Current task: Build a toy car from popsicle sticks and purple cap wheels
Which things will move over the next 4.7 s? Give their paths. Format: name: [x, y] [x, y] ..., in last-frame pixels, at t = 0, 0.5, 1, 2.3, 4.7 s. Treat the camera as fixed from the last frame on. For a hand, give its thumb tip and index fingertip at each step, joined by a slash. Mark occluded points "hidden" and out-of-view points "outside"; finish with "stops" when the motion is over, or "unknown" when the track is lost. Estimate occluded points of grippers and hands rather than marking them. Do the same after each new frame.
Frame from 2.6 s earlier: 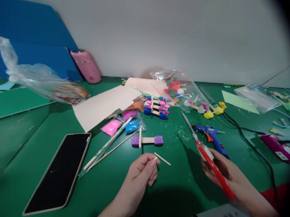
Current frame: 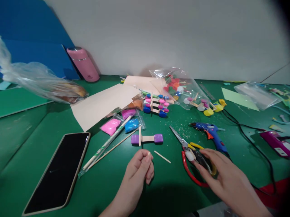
scissors with red and yellow handles: [189, 153] [191, 151] [191, 151] [188, 150] [190, 178]
thin wooden stick: [163, 157] [161, 151] [159, 156] [166, 149] [162, 153]
left hand: [150, 154]/[153, 162] [150, 154]/[152, 159] [158, 151]/[159, 163] [161, 146]/[160, 161] [159, 151]/[166, 156]
right hand: [196, 165]/[197, 153] [165, 153]/[159, 153] [160, 155]/[157, 154] [199, 164]/[196, 148] [189, 184]/[181, 170]

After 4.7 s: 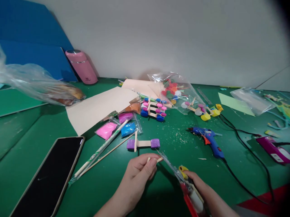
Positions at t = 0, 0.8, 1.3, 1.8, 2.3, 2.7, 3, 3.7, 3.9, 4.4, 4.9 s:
scissors with red and yellow handles: [187, 187] [188, 190] [188, 175] [188, 156] stops
short wooden stick piece: [149, 160] [151, 163] [155, 165] [155, 163] [155, 163] [157, 163] [158, 163] [161, 162] [159, 156] [157, 154] [157, 155]
thin wooden stick: [158, 161] [159, 165] [165, 170] [165, 165] [163, 170] [156, 170] [157, 170] [155, 157] stops
left hand: [155, 158]/[162, 163] [157, 161]/[164, 167] [161, 165]/[168, 173] [162, 162]/[168, 167] [162, 161]/[170, 171] [159, 158]/[165, 174] [158, 158]/[162, 176] [158, 156]/[161, 168] [159, 157]/[160, 171] stops
right hand: [186, 194]/[177, 177] [182, 177]/[175, 185] unknown

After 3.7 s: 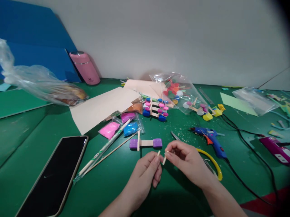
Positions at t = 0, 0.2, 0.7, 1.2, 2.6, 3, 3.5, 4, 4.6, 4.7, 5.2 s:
scissors with red and yellow handles: [192, 154] [192, 154] [192, 154] [192, 154] [192, 154] [192, 154] [192, 154] [192, 154] [192, 157] [193, 158] [198, 180]
short wooden stick piece: [164, 160] [162, 155] [160, 153] [160, 153] [162, 153] [162, 153] [161, 154] [157, 157] [161, 156] stops
thin wooden stick: [158, 156] [159, 155] [157, 154] [158, 155] [160, 154] [159, 154] [159, 154] [151, 146] [157, 149] stops
left hand: [161, 155]/[164, 166] [162, 156]/[163, 169] [158, 155]/[162, 171] [160, 156]/[163, 169] [160, 157]/[167, 162] [160, 157]/[166, 163] [159, 156]/[165, 163] [152, 151]/[158, 155] [158, 154]/[161, 164] stops
right hand: [166, 153]/[166, 154] [161, 155]/[161, 155] [160, 156]/[159, 157] [162, 155]/[156, 155] [161, 144]/[163, 152] [161, 143]/[162, 151] [161, 143]/[162, 151] [158, 157]/[158, 160] [205, 172]/[199, 156] [206, 171]/[200, 156] [204, 197]/[192, 166]

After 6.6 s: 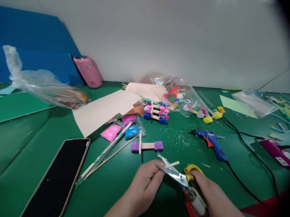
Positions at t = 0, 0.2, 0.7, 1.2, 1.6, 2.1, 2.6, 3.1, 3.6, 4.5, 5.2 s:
thin wooden stick: [170, 165] [171, 165] [169, 166] [168, 162] [167, 162] [168, 158] [170, 160] [169, 163] [171, 168] [170, 163] [169, 163]
left hand: [164, 170]/[173, 177] [165, 169]/[172, 175] [165, 170]/[169, 178] [164, 165]/[165, 173] [162, 166]/[162, 175] [164, 163]/[162, 172] [164, 165]/[162, 176] [163, 168]/[164, 176] [164, 172]/[165, 179] [165, 167]/[167, 177] [164, 166]/[167, 176]
right hand: [192, 201]/[185, 178] [190, 202]/[184, 178] [189, 205]/[180, 178] [189, 200]/[178, 178] [186, 206]/[176, 179] unknown

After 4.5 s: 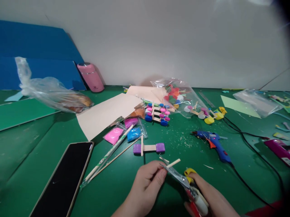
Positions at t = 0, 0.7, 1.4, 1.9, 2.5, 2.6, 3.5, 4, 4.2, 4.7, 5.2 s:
scissors with red and yellow handles: [192, 190] [192, 191] [192, 190] [195, 187] [198, 161] stops
thin wooden stick: [172, 165] [171, 165] [172, 166] [162, 158] [177, 170] [173, 174] [162, 177] [162, 175] [161, 174] [159, 172] [164, 163]
short wooden stick piece: hidden hidden hidden hidden hidden hidden hidden hidden hidden [173, 169] [169, 161]
left hand: [168, 169]/[169, 179] [167, 168]/[169, 177] [166, 171]/[168, 180] [160, 161]/[163, 174] [173, 174]/[174, 185] [172, 175]/[175, 185] [156, 182]/[159, 189] [157, 179]/[159, 187] [158, 178]/[159, 187] [160, 170]/[164, 182] [166, 166]/[172, 170]
right hand: [191, 204]/[183, 181] [190, 205]/[184, 183] [188, 205]/[184, 182] [194, 203]/[187, 178] [193, 179]/[186, 164] [178, 177]/[171, 169] [167, 179]/[168, 187] [166, 177]/[166, 185] [165, 177]/[166, 185] [172, 169]/[167, 180] [168, 162]/[162, 167]

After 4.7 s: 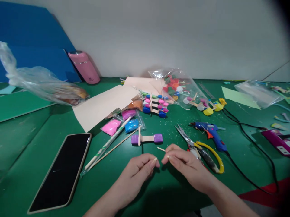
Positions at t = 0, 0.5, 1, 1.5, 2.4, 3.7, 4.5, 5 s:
scissors with red and yellow handles: [193, 150] [193, 150] [193, 149] [205, 152] [193, 175] [190, 181] [192, 178] [190, 178]
thin wooden stick: [155, 160] [160, 152] [159, 150] [157, 151] [151, 150] [157, 157] [155, 152] [159, 157]
short wooden stick piece: [169, 157] [165, 149] [161, 151] stops
left hand: [156, 159]/[160, 170] [162, 155]/[168, 158] [160, 151]/[166, 159] [158, 151]/[163, 162] [151, 151]/[156, 160] [157, 159]/[164, 167] [157, 154]/[163, 160] [159, 158]/[163, 172]
right hand: [168, 158]/[163, 167] [164, 151]/[158, 156] [203, 157]/[202, 144] [207, 164]/[204, 149] [199, 200]/[189, 163] [194, 203]/[183, 175] [197, 206]/[185, 167] [198, 207]/[184, 168]

